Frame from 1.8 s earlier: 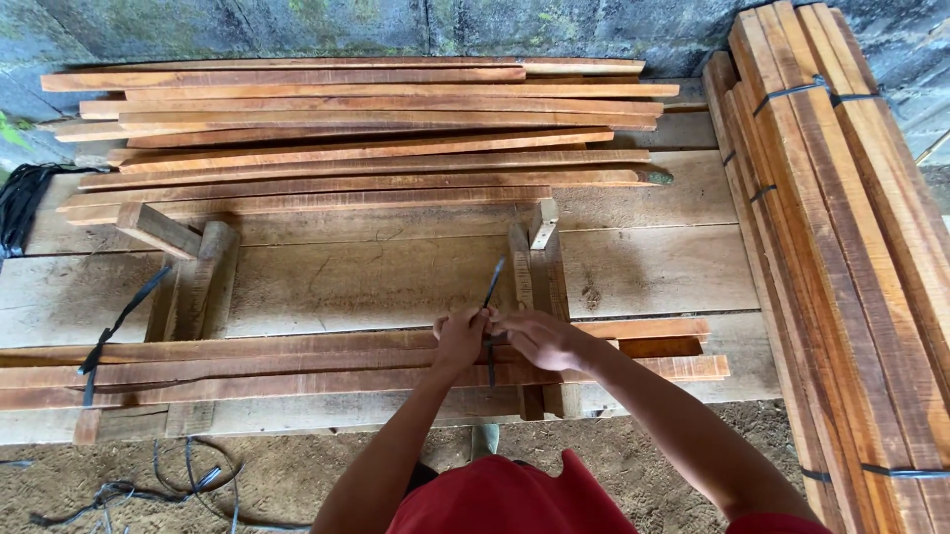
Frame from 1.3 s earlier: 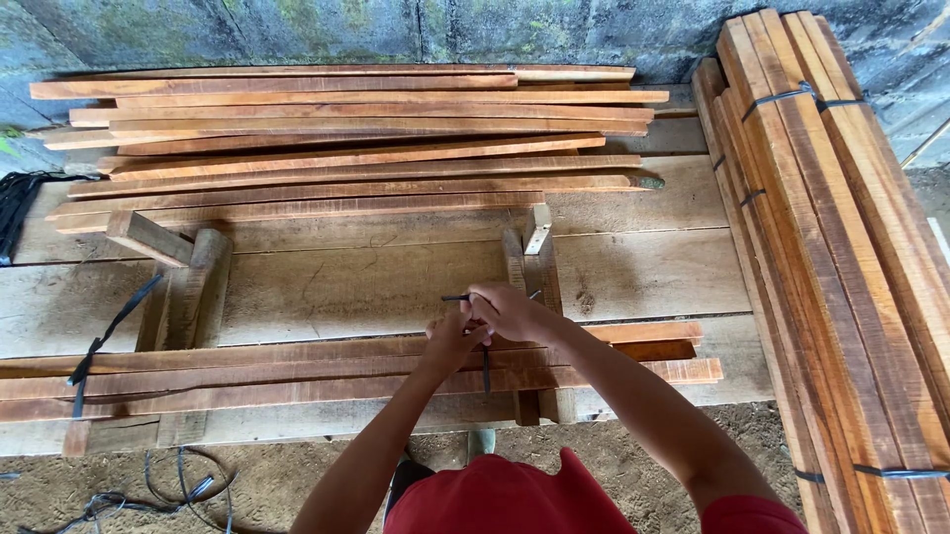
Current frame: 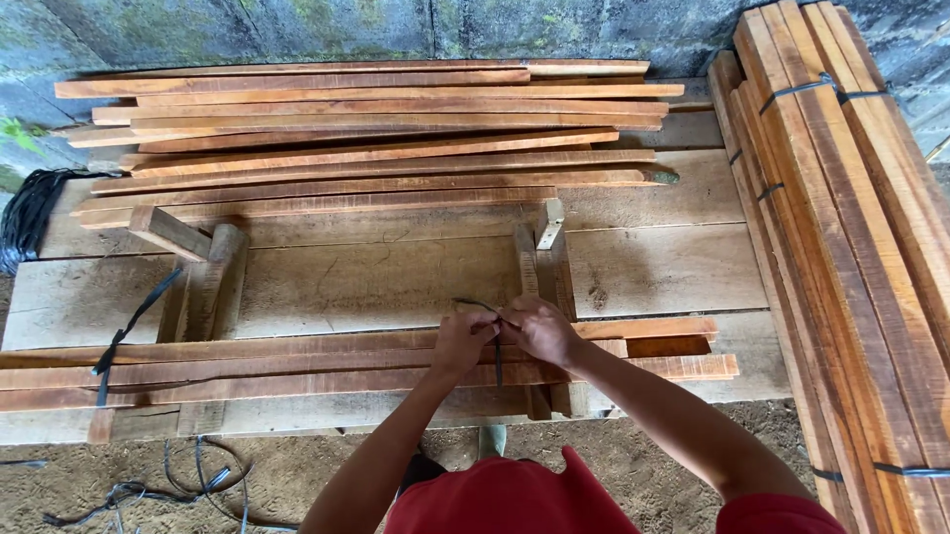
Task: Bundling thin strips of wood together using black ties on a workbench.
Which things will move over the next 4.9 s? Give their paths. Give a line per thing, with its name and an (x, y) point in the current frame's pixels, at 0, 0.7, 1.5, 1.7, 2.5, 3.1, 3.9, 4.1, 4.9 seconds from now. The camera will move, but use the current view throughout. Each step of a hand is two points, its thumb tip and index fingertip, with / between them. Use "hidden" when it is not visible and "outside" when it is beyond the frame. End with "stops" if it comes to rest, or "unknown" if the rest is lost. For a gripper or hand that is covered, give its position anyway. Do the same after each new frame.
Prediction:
tied bundle of wood strips: (361, 366) (361, 366) (361, 366) (361, 366) (361, 366) (351, 359) (357, 351) (357, 337) (367, 318)
black plastic tie: (496, 323) (497, 331) (493, 336) (496, 339) (504, 336) (480, 348) (499, 329) (513, 333) (504, 305)
left hand: (498, 325)/(499, 315) (492, 329)/(493, 324) (491, 336)/(482, 339) (492, 344)/(485, 350) (475, 369)/(473, 363) (298, 385)/(270, 330) (317, 380)/(292, 324) (317, 344)/(307, 320) (291, 349)/(279, 306)
right hand: (521, 309)/(516, 309) (502, 319)/(505, 324) (477, 311)/(493, 316) (480, 310)/(492, 309) (495, 282)/(503, 277) (409, 374)/(427, 325) (424, 347)/(440, 317) (427, 312)/(451, 316) (427, 346)/(440, 291)

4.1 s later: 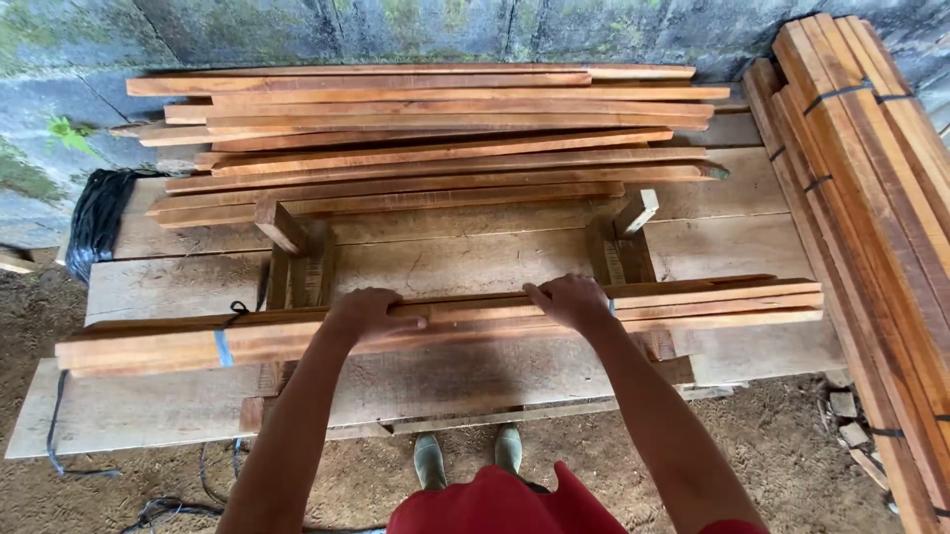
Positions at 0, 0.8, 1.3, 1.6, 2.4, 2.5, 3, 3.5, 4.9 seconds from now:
tied bundle of wood strips: (448, 320) (458, 301) (461, 303) (462, 311) (455, 278) (449, 280) (449, 280) (444, 278) (445, 304)
black plastic tie: (612, 307) (603, 281) (606, 285) (606, 288) (588, 266) (585, 268) (588, 272) (588, 267) (610, 291)
left hand: (420, 326)/(398, 306) (384, 334)/(375, 292) (395, 332)/(377, 290) (395, 344)/(378, 301) (398, 282)/(387, 247) (426, 285)/(425, 247) (366, 300)/(395, 266) (366, 306)/(397, 262) (420, 331)/(420, 288)
right hand: (526, 291)/(539, 297) (526, 324)/(535, 272) (529, 325)/(548, 284) (530, 328)/(548, 289) (496, 269)/(512, 232) (463, 277)/(470, 240) (548, 295)/(526, 255) (554, 295)/(526, 251) (518, 319)/(513, 272)

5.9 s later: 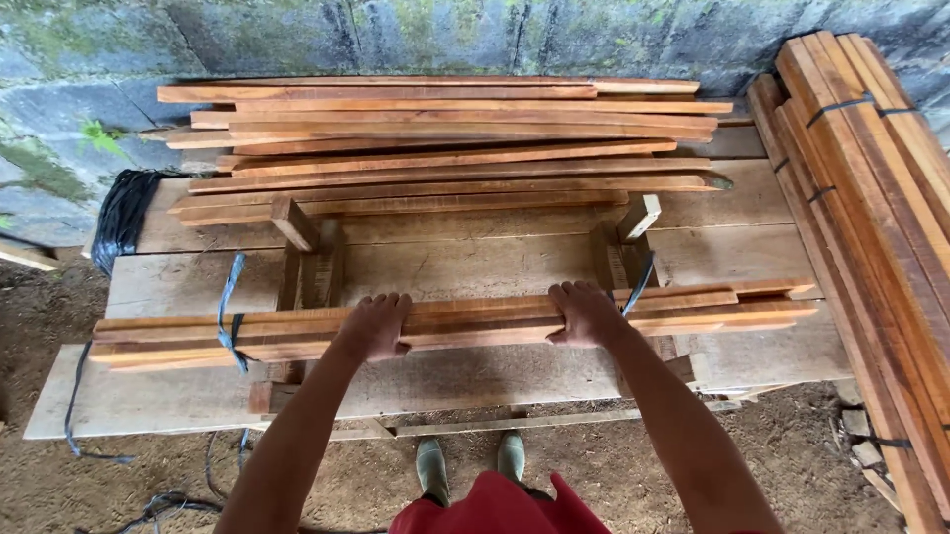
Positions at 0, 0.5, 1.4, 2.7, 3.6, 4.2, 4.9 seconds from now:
tied bundle of wood strips: (457, 323) (452, 315) (459, 291) (471, 306) (480, 278) (570, 319) (832, 313)
black plastic tie: (631, 301) (609, 274) (596, 258) (603, 274) (696, 270) (884, 387) outside
left hand: (402, 347)/(401, 311) (400, 342)/(405, 283) (411, 332)/(408, 280) (442, 352)/(437, 352) (382, 285)/(400, 278) (460, 286)/(450, 277) (710, 246)/(675, 254)
right hand: (553, 340)/(554, 299) (545, 327)/(546, 274) (558, 323)/(549, 266) (516, 284)/(537, 273) (511, 262)/(565, 261) (610, 314)/(652, 285) (826, 307)/(806, 276)

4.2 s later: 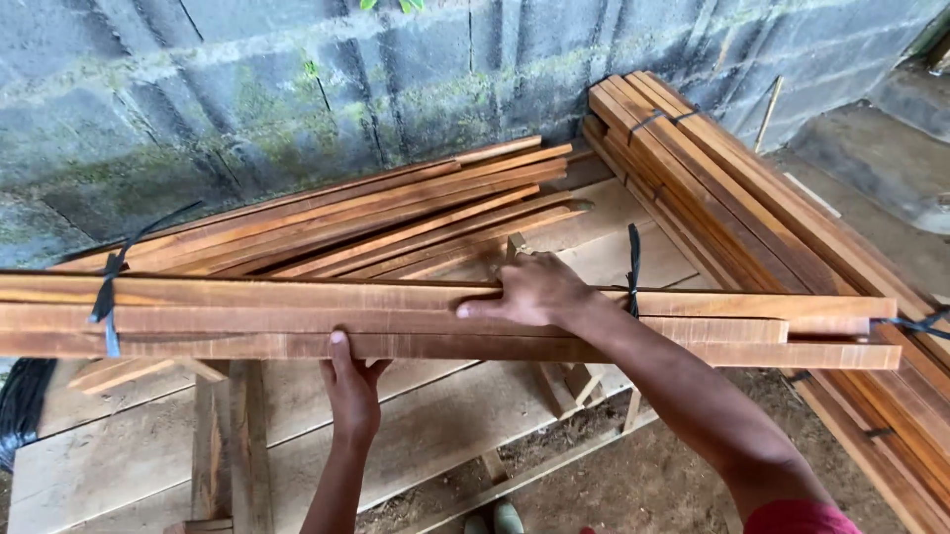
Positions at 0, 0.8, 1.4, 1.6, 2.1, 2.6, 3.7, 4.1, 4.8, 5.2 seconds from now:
tied bundle of wood strips: (416, 322) (537, 264) (650, 238) (668, 240) (693, 239) (695, 236) (628, 99) stops
black plastic tie: (632, 289) (905, 306) outside outside (939, 283) (941, 234) (929, 240) (929, 240) hidden hidden
left hand: (335, 330)/(334, 328) (528, 231)/(519, 248) (687, 164)/(659, 195) (704, 168)/(679, 198) (742, 149)/(701, 175) (762, 166)/(741, 157) (721, 215)/(728, 201) (609, 223)/(615, 203) (364, 342)/(359, 316) (301, 360)/(293, 332)
right hand: (447, 306)/(489, 276) (618, 250)/(611, 234) (755, 183)/(771, 214) (779, 179)/(788, 221) (817, 161)/(819, 202) (760, 205)/(785, 163) (720, 211)/(737, 181) (643, 240)/(637, 205) (453, 311)/(455, 276) (413, 308)/(421, 272)

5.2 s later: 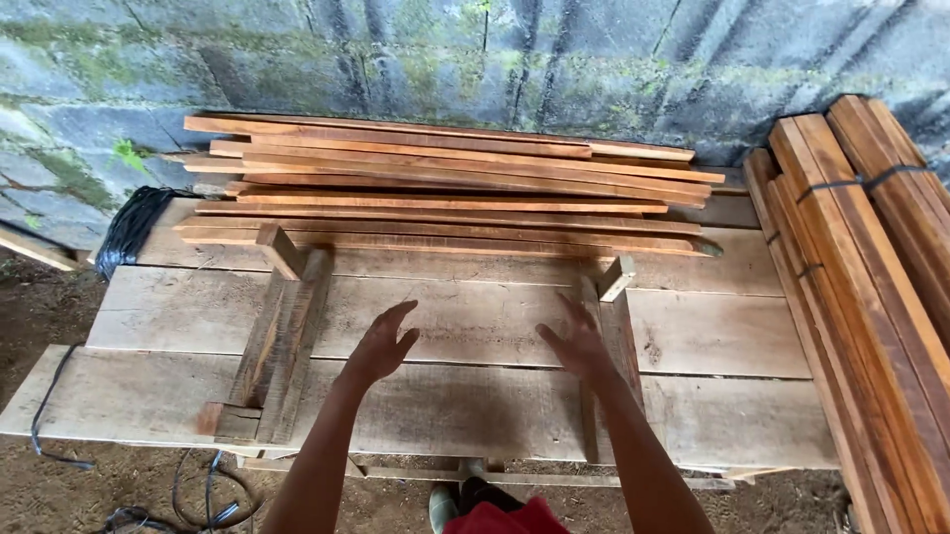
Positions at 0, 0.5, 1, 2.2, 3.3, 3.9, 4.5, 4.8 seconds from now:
long thin wood strip: (487, 156) (487, 156) (487, 156) (487, 156) (470, 182) (479, 190) (471, 194) (449, 197)
left hand: (414, 335)/(416, 304) (364, 299)/(358, 262) (354, 259)/(359, 243) (392, 162)/(374, 143) (385, 193)/(385, 187) (393, 204)/(382, 192) (392, 199)/(379, 180) (390, 200)/(385, 184)
right hand: (535, 333)/(554, 297) (509, 298)/(531, 269) (515, 254)/(530, 227) (508, 168)/(528, 153) (509, 190)/(525, 185) (510, 198)/(526, 196) (529, 202)/(530, 198) (518, 211)/(518, 205)

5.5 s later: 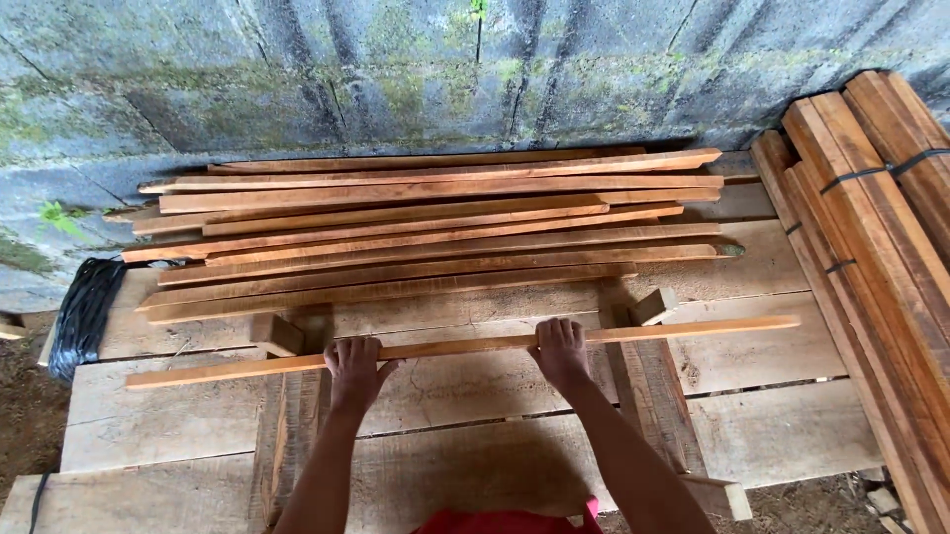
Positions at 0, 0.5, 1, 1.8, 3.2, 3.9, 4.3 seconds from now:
long thin wood strip: (465, 346) (469, 357) (460, 349) (461, 347) (487, 478) stops
left hand: (402, 361)/(378, 346) (399, 354)/(385, 349) (399, 348)/(393, 339) (398, 354)/(388, 339) (410, 489)/(391, 473) (379, 486)/(373, 486) (356, 471)/(347, 488)
right hand: (536, 343)/(542, 331) (519, 353)/(530, 344) (524, 343)/(531, 327) (517, 347)/(530, 335) (527, 477)/(549, 462) (571, 463)/(577, 463) (592, 456)/(601, 466)

